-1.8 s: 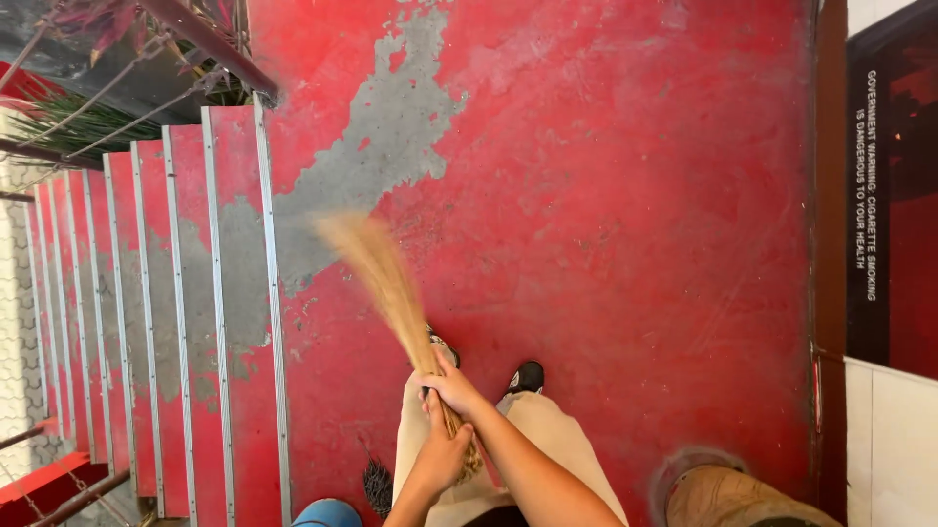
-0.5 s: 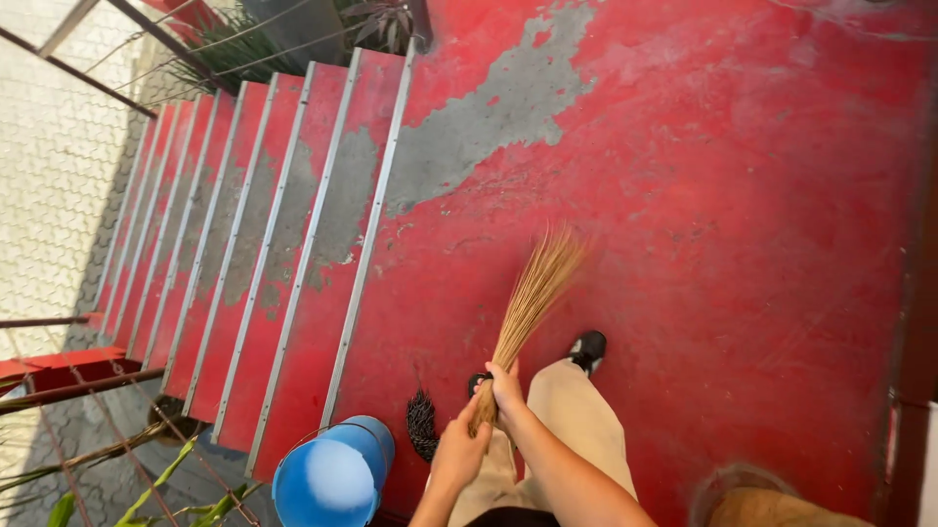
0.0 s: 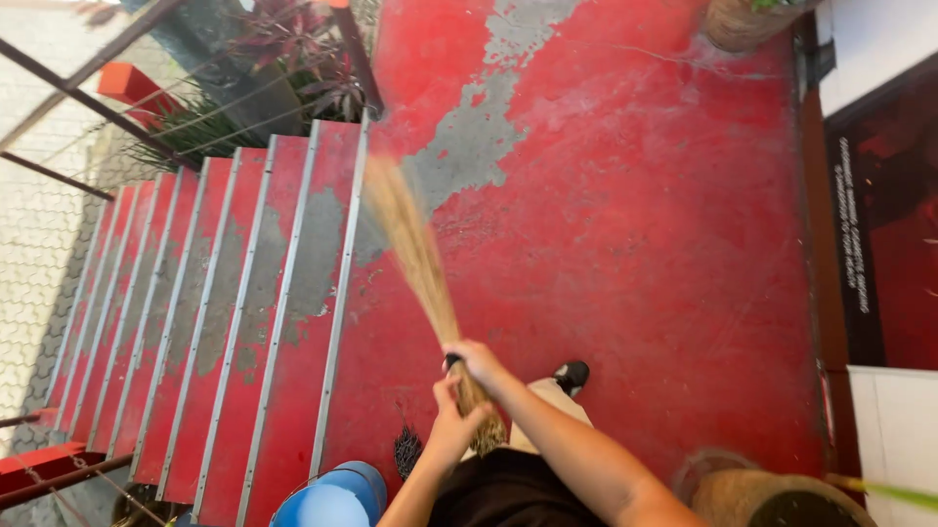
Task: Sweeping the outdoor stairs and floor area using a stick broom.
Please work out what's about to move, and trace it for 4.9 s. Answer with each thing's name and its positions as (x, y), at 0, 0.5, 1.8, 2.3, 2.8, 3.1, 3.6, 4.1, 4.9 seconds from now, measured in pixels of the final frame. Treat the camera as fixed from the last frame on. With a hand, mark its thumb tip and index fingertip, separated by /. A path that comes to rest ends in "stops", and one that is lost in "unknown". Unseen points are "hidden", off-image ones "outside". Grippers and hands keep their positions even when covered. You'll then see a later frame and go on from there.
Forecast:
stick broom: (437, 305) (588, 248) (552, 134) (557, 79) (536, 39) (487, 82) (479, 147) (429, 170) (358, 208)
left hand: (486, 409)/(458, 380) (600, 311)/(572, 279) (523, 163)/(522, 158) (542, 98)/(536, 95) (546, 40)/(539, 39) (510, 60)/(500, 59) (500, 122)/(488, 125) (461, 152)/(446, 156) (379, 157)/(381, 146)
right hand: (448, 347)/(446, 354) (570, 268)/(574, 279) (539, 160)/(537, 175) (544, 121)/(548, 137) (523, 84)/(531, 91) (503, 90)/(502, 99) (482, 178)/(486, 189) (431, 208)/(431, 222) (380, 228)/(381, 240)

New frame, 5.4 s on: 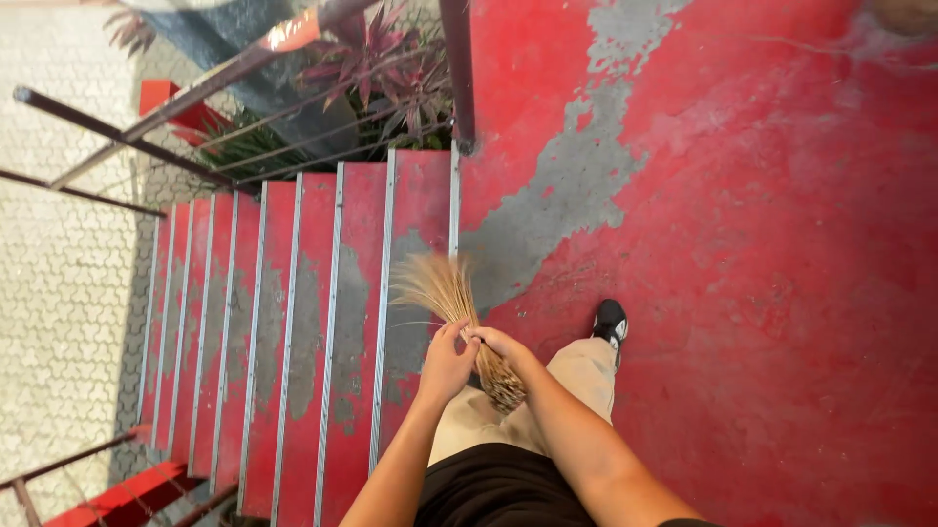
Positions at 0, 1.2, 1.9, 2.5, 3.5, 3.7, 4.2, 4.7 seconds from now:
stick broom: (465, 322) (673, 68) outside outside outside (642, 39) (649, 83) (738, 63)
left hand: (477, 343)/(470, 322) (758, 99)/(673, 87) outside outside outside (712, 11)/(686, 16) (727, 51)/(702, 50) (826, 107)/(761, 103)
right hand: (468, 332)/(466, 342) (661, 94)/(644, 114) outside outside (644, 16)/(642, 14) (660, 47)/(651, 56) (641, 124)/(635, 135) (719, 110)/(716, 120)

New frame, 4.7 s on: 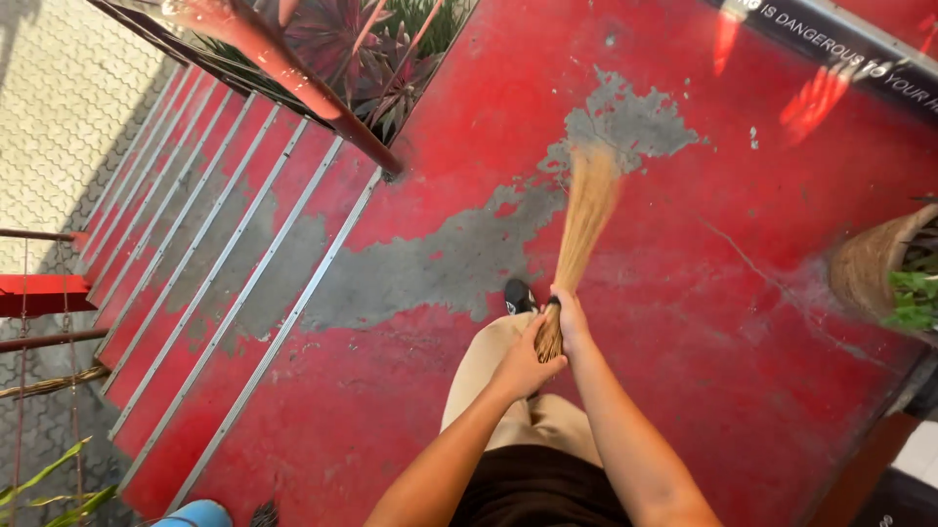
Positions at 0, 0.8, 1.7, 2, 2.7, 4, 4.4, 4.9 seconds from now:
stick broom: (573, 261) (404, 319) (309, 276) (336, 265) (279, 258) outside outside outside
left hand: (567, 362)/(545, 316) (382, 387)/(387, 362) (241, 351)/(261, 322) (247, 328)/(270, 307) (238, 313)/(252, 295) (128, 526)/outside outside outside
right hand: (553, 288)/(558, 292) (394, 327)/(399, 331) (318, 288)/(332, 296) (336, 282)/(342, 287) (305, 270)/(314, 279) outside outside outside

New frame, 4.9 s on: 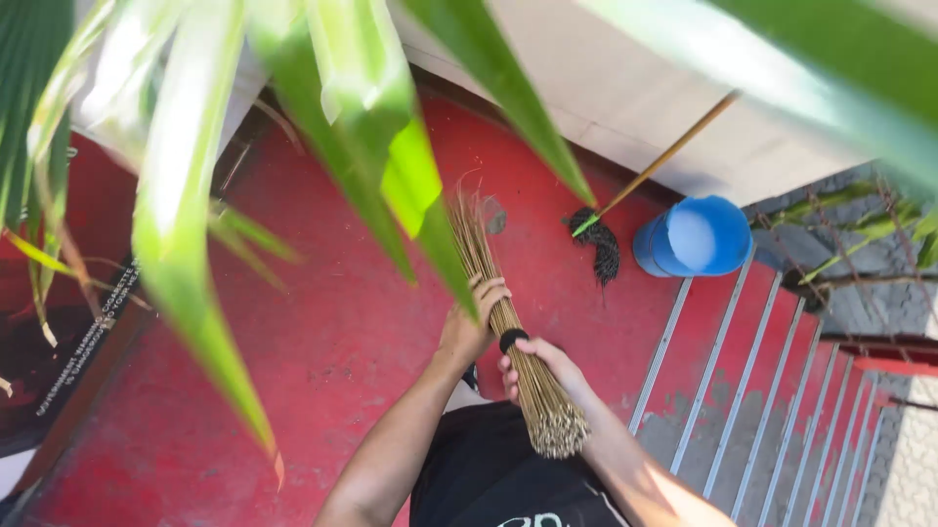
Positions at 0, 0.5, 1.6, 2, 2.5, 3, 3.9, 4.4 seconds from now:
stick broom: (501, 315) (544, 227) (485, 131) (489, 140) (544, 202) (569, 200) (604, 379) (718, 399)
left hand: (494, 320)/(505, 294) (523, 255)/(544, 229) (488, 149)/(497, 132) (489, 167)/(505, 149) (510, 216)/(543, 196) (541, 220)/(576, 190) (553, 329)/(603, 326) (680, 399)/(723, 410)
right hand: (524, 345)/(509, 352) (581, 240)/(564, 245) (497, 155)/(485, 153) (502, 174)/(495, 171) (531, 208)/(537, 223) (545, 215)/(561, 226) (587, 365)/(588, 364) (695, 409)/(692, 396)

